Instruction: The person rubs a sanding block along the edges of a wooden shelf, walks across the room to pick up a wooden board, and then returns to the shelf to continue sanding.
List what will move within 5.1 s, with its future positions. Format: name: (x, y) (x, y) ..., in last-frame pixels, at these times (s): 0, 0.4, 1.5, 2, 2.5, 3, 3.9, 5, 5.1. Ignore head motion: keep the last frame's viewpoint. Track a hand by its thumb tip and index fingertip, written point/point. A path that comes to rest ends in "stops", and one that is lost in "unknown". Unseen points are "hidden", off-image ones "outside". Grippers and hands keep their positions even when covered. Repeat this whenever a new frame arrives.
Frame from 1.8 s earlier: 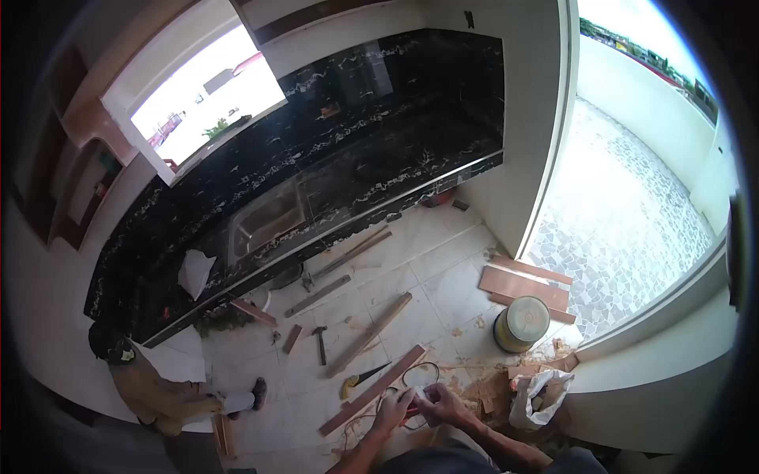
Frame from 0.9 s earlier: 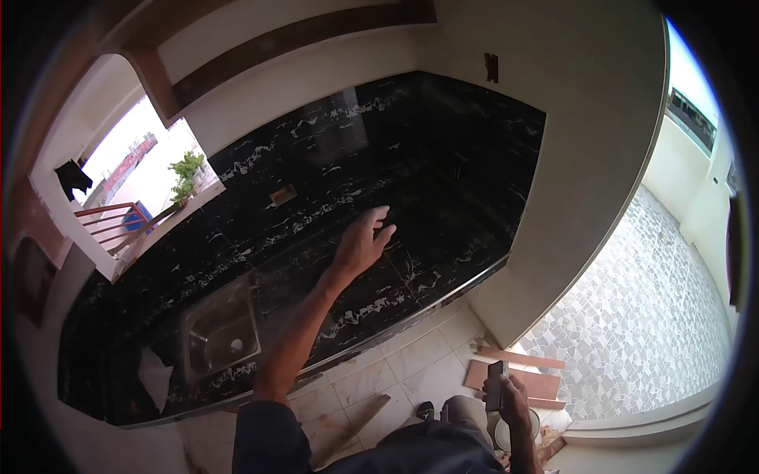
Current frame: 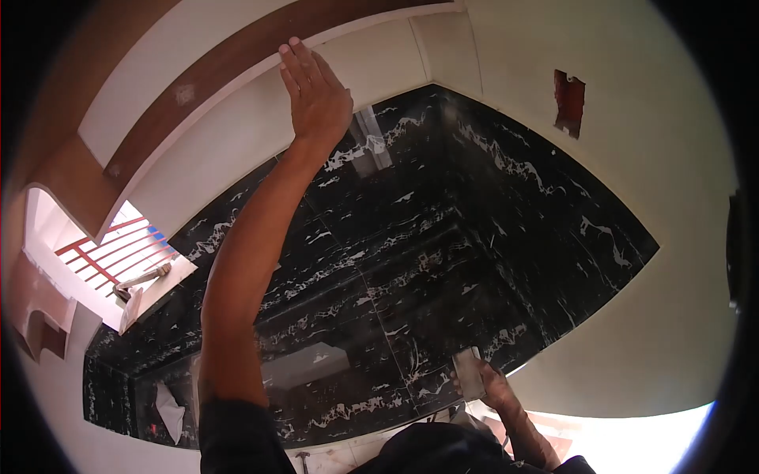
white sanding block: (470, 373) (454, 344) (448, 102) (416, 3) (385, 3) outside outside outside outside
left hand: (338, 90)/(321, 47) (339, 83)/(341, 43) (239, 111)/(239, 72) (204, 115)/(194, 103) stops
right hand: (479, 359)/(460, 363) (463, 327)/(443, 334) (439, 109)/(448, 93) (405, 13)/outside (376, 26)/outside (414, 17)/outside (412, 7)/outside (389, 15)/outside (385, 18)/outside

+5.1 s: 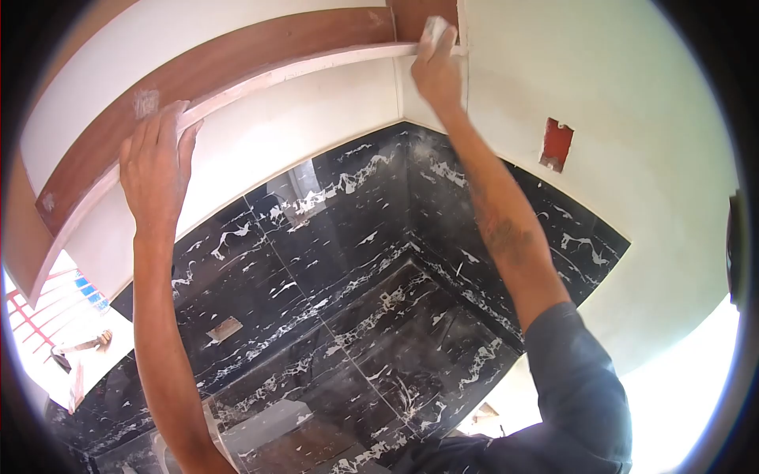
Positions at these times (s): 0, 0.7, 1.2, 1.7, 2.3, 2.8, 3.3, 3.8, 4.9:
white sanding block: (434, 34) (432, 43) (420, 35) (430, 34) (411, 38) (404, 34) (434, 38) (412, 38) (358, 38)
right hand: (407, 55)/(444, 38) (424, 52)/(453, 35) (400, 56)/(424, 32) (422, 42)/(434, 27) (410, 40)/(413, 25) (401, 32)/(426, 43) (419, 34)/(452, 53) (384, 41)/(423, 54) (323, 42)/(368, 54)

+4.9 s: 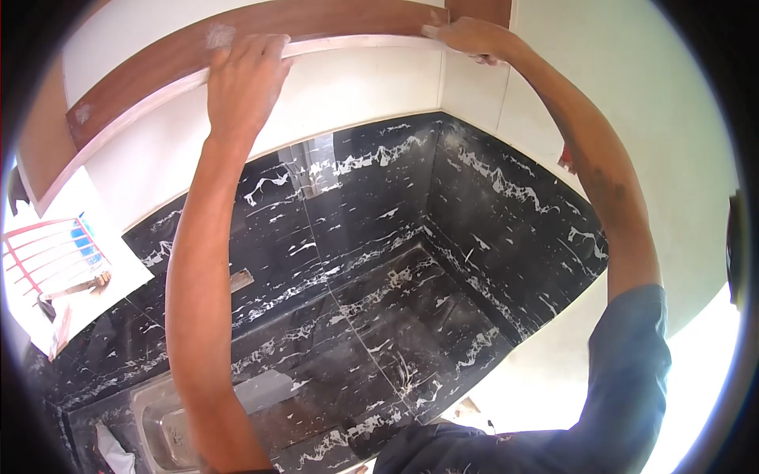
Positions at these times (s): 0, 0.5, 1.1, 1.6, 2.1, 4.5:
white sanding block: (439, 33) (394, 28) (380, 30) (387, 28) (376, 27) outside
left hand: (290, 60)/(280, 41) (290, 60)/(280, 42) (290, 59)/(280, 41) (291, 58)/(280, 41) (292, 56)/(282, 36) (455, 359)/(452, 336)
right hand: (414, 28)/(440, 48) (377, 28)/(396, 35) (360, 27)/(409, 42) (375, 29)/(417, 39) (366, 20)/(406, 48) outside

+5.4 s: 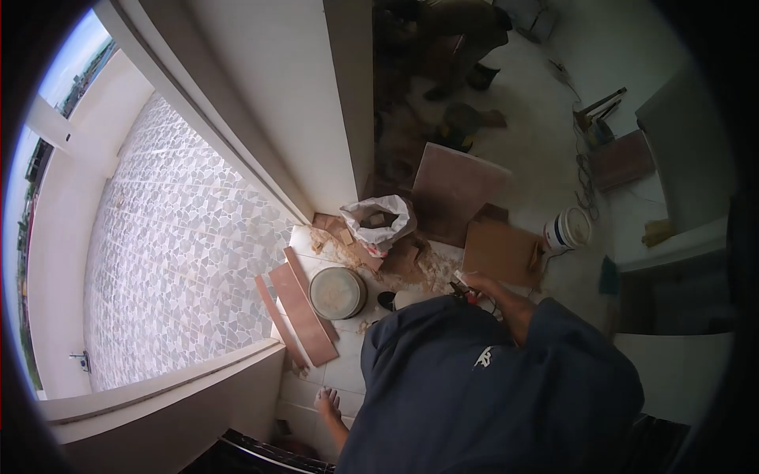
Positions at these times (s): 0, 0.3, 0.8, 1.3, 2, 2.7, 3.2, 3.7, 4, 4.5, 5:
white sanding block: (463, 278) (470, 280) (468, 288) (471, 289) (472, 288) (473, 287) (496, 309) (506, 339) (529, 331) (523, 362) (535, 358)
left hand: (322, 388)/(324, 387) (315, 366)/(316, 364) (349, 387)/(344, 383) (330, 359)/(329, 355) (325, 353)/(327, 353) (322, 347)/(325, 349) (331, 333)/(329, 333) (376, 272)/(372, 274) (423, 222)/(419, 223) (480, 168)/(480, 151) (465, 168)/(464, 164)
right hand: (463, 273)/(462, 283) (465, 272)/(467, 290) (464, 279)/(467, 297) (469, 283)/(469, 297) (472, 283)/(473, 297) (473, 282)/(477, 297) (497, 305)/(495, 323) (515, 328)/(510, 344) (535, 324)/(525, 336) (529, 354)/(518, 362) (543, 351)/(531, 359)

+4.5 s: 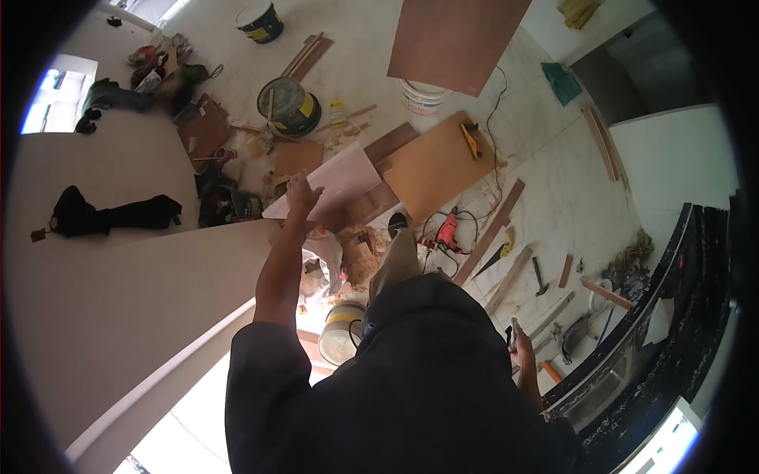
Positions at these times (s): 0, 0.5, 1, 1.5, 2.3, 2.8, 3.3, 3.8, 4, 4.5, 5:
white sanding block: (515, 333) (522, 333) (507, 235) (394, 155) (486, 200) (499, 310) (522, 277) (574, 241) (591, 238) (594, 241) (612, 203)
pinkish-brown wooden board with pale edges: (333, 190) (333, 195) (339, 194) (326, 193) (311, 191) (317, 167) (365, 99) (467, 66) (496, 63) (537, 53) (535, 35)
left hand: (321, 191)/(303, 172) (314, 188)/(310, 183) (318, 195)/(316, 193) (304, 194)/(301, 189) (290, 185)/(280, 188) (297, 145)/(287, 152) (364, 59)/(346, 64) (515, 26)/(495, 23) (541, 29)/(523, 23) (586, 30)/(573, 26) (579, 9)/(568, 6)
right hand: (518, 321)/(510, 334) (528, 320)/(519, 334) (507, 230)/(510, 233) (394, 158)/(400, 144) (483, 198)/(484, 204) (502, 293)/(494, 310) (529, 263)/(522, 281) (577, 232)/(574, 247) (595, 229)/(590, 242) (596, 235)/(592, 247) (612, 196)/(611, 206)

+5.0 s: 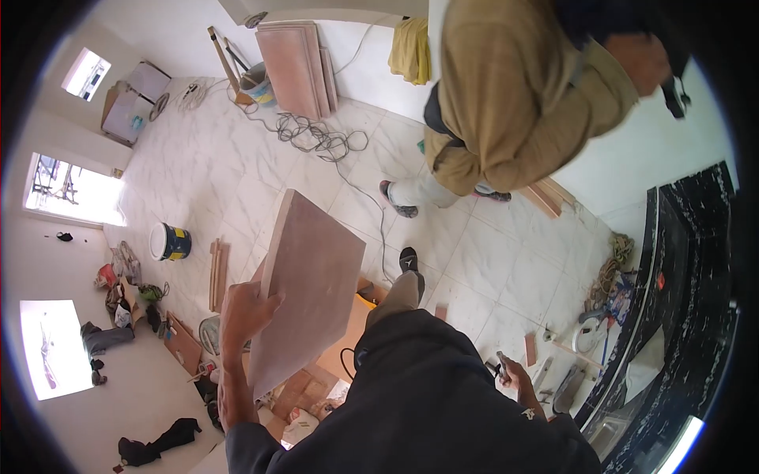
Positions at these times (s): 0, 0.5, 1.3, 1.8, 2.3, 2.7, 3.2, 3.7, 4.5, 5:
white sanding block: (502, 364) (505, 299) hidden hidden hidden hidden hidden hidden hidden hidden
pinkish-brown wooden board with pale edges: (306, 284) (323, 147) (367, 65) (378, 60) (385, 65) (382, 65) (373, 65) (369, 66) (372, 65) (372, 59)
left hand: (279, 295)/(268, 301) (293, 155)/(288, 157) (355, 64)/(353, 62) (371, 60)/(370, 58) (377, 62)/(378, 60) (372, 63)/(375, 61) (360, 62)/(362, 60) (357, 60)/(359, 58) (360, 54)/(363, 52) (359, 59)/(364, 55)
right hand: (501, 353)/(500, 368) (503, 283)/(509, 299) (465, 195)/(468, 209) (416, 167)/(405, 173) (350, 137)/(330, 142) (333, 149)/(315, 153) (332, 130)/(313, 133) (321, 132)/(304, 133) stops

